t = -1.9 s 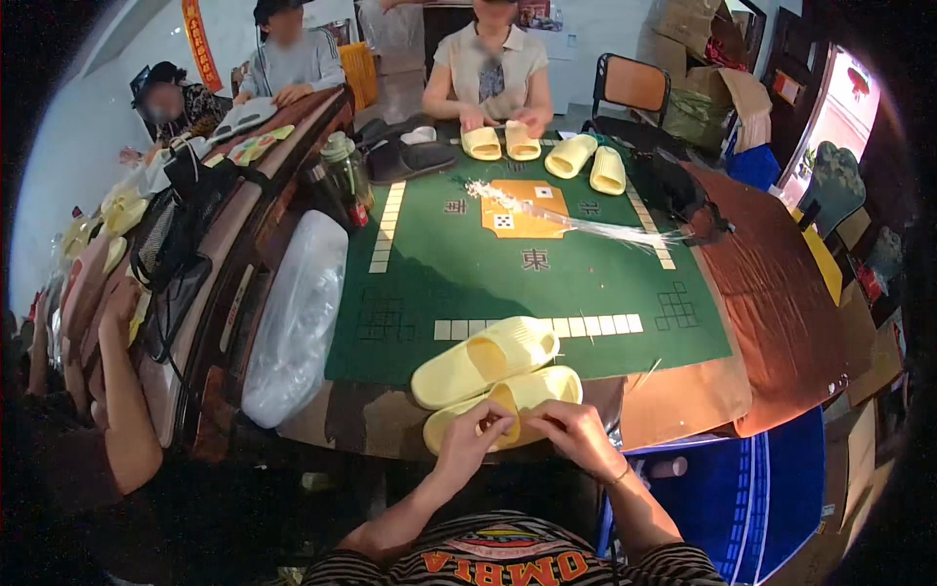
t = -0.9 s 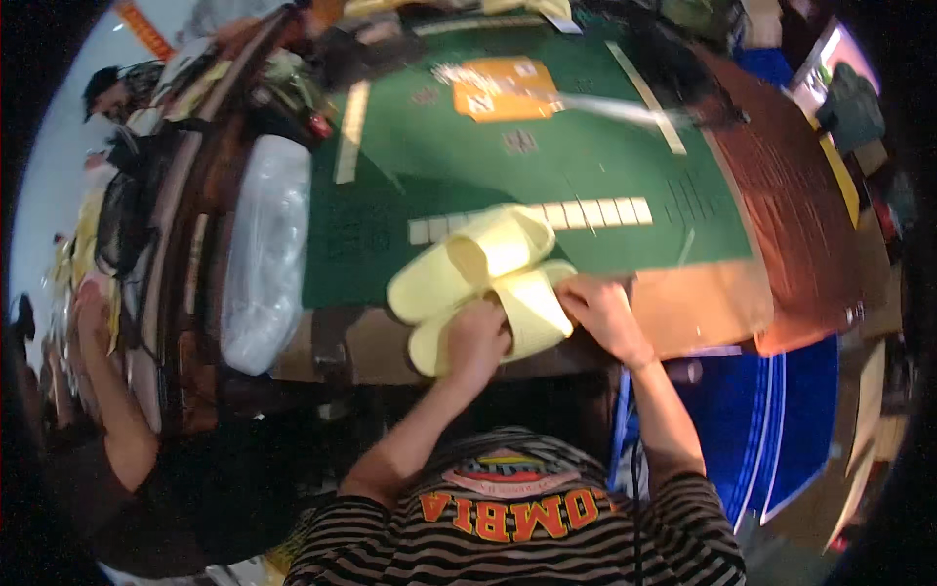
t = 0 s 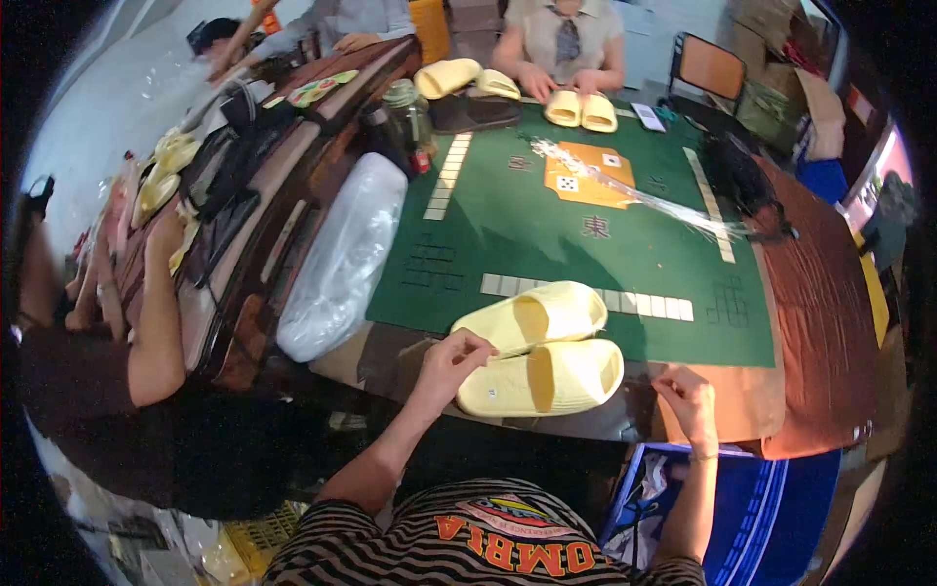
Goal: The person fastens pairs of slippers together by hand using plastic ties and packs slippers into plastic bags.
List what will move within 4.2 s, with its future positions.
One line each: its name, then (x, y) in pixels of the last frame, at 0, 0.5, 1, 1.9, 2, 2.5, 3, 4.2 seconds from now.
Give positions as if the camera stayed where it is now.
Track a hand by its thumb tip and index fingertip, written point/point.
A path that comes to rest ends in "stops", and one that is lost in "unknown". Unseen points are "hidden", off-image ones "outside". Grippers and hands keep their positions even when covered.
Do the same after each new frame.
left hand: (488, 350)/(486, 356) (475, 321)/(485, 331) (519, 315)/(515, 311) (544, 296)/(554, 295) (551, 304)/(558, 298) (537, 314)/(547, 303) (543, 312)/(546, 311) (546, 320)/(548, 315)
right hand: (659, 387)/(663, 381) (697, 381)/(695, 392) (620, 307)/(611, 310) (579, 309)/(575, 301) (576, 310)/(573, 302) (590, 315)/(582, 309) (595, 318)/(589, 314) (612, 306)/(608, 302)

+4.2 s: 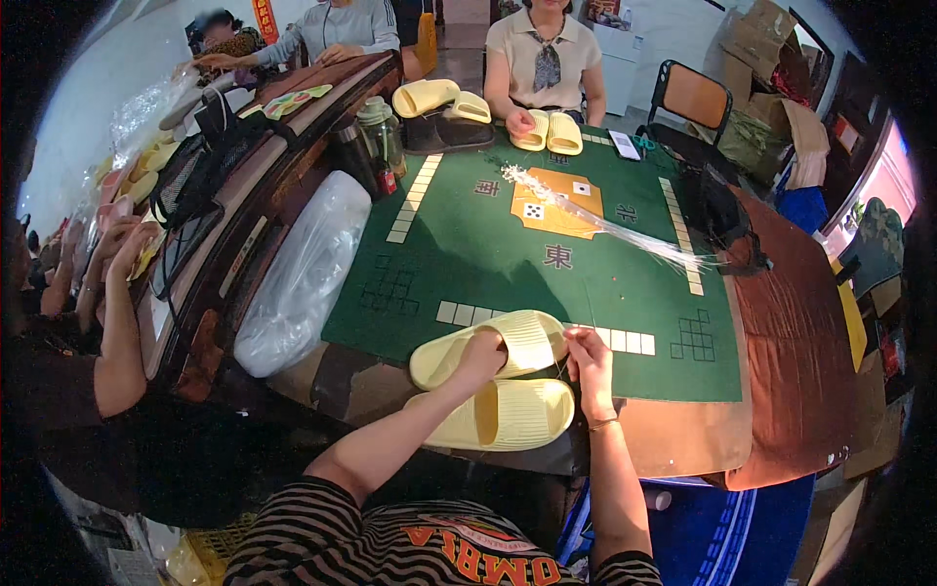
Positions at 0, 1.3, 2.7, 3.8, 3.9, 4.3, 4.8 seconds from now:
pair of yellow slippers: (493, 381) (499, 384) (484, 314) (419, 248) stops
thin plastic tie: (586, 311) (592, 319) (665, 315) (612, 333) (615, 334) (663, 363) (639, 351)
left hand: (504, 347)/(507, 342) (509, 361)/(505, 362) (475, 329)/(479, 316) (513, 340)/(518, 337) (516, 340)/(521, 337) (513, 338)/(515, 336) (527, 332)/(523, 332)
right hand: (571, 337)/(567, 333) (600, 339)/(598, 342) (654, 338)/(651, 336) (623, 332)/(618, 336) (634, 331)/(628, 335) (694, 366)/(690, 362) (694, 347)/(688, 346)

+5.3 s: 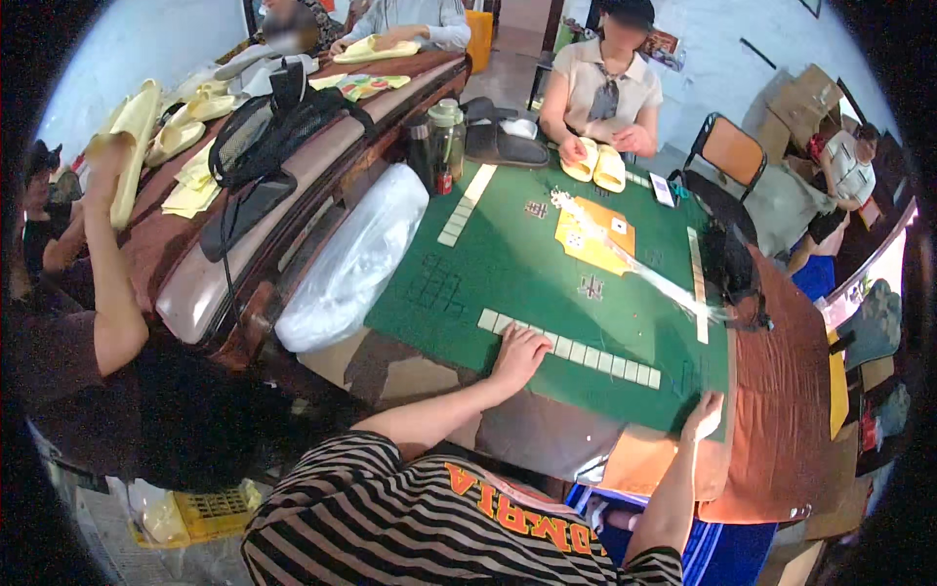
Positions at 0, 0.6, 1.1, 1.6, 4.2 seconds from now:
thin plastic tie: (660, 393) (675, 407) hidden hidden hidden
left hand: (548, 349)/(548, 346) (460, 441)/(471, 419) (446, 389)/(445, 353) (455, 384)/(452, 354) (326, 289)/(470, 83)

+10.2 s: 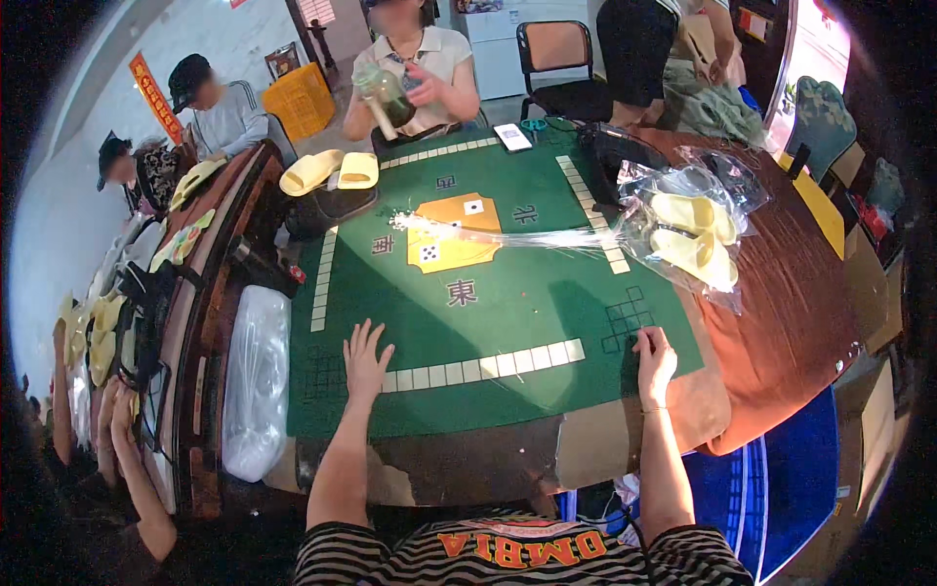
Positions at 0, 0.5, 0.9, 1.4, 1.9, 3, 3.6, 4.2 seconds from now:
right hand: (644, 333)/(643, 335) (645, 334)/(646, 330) (649, 332)/(650, 330) (659, 333)/(662, 331) (656, 335)/(658, 331) (652, 333)/(655, 332) (654, 332)/(654, 331) (634, 349)/(636, 348)

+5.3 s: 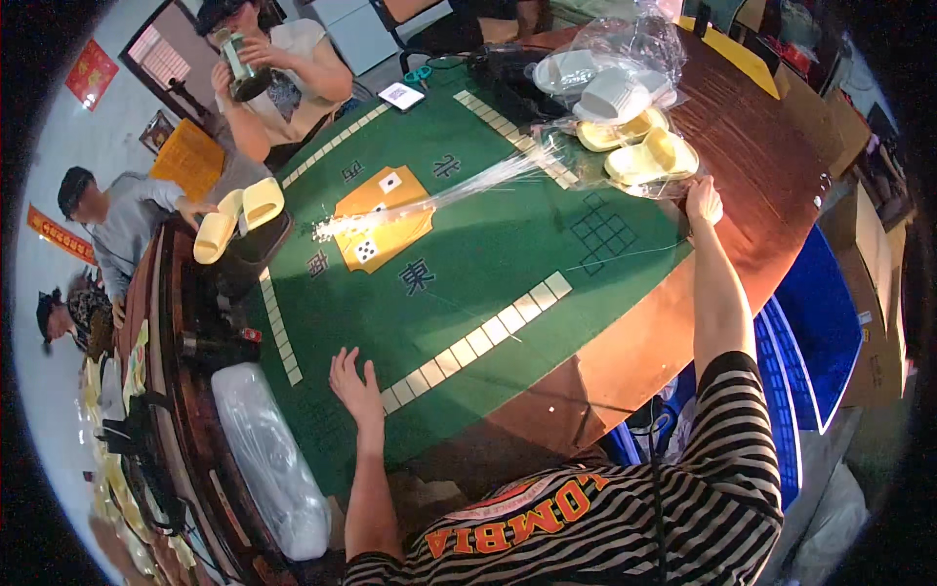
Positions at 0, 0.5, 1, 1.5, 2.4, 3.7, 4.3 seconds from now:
pair of yellow slippers: (638, 149) (638, 149) (649, 149) (627, 168) (644, 186) (579, 208) (553, 276)
clear plastic bag: (632, 155) (634, 162) (658, 163) (624, 197) (613, 214) (632, 208) (637, 179)
left hand: (367, 362)/(353, 349) (568, 185)/(570, 176) (646, 170)/(640, 124) (595, 184)/(587, 165) (564, 212)/(570, 188) (613, 183)/(610, 174) (632, 245)/(636, 242)
right hand: (691, 177)/(702, 183) (695, 181)/(702, 178) (706, 182)/(713, 180) (688, 192)/(694, 198) (702, 172)/(703, 174) (662, 173)/(648, 152) (674, 153)/(667, 145)

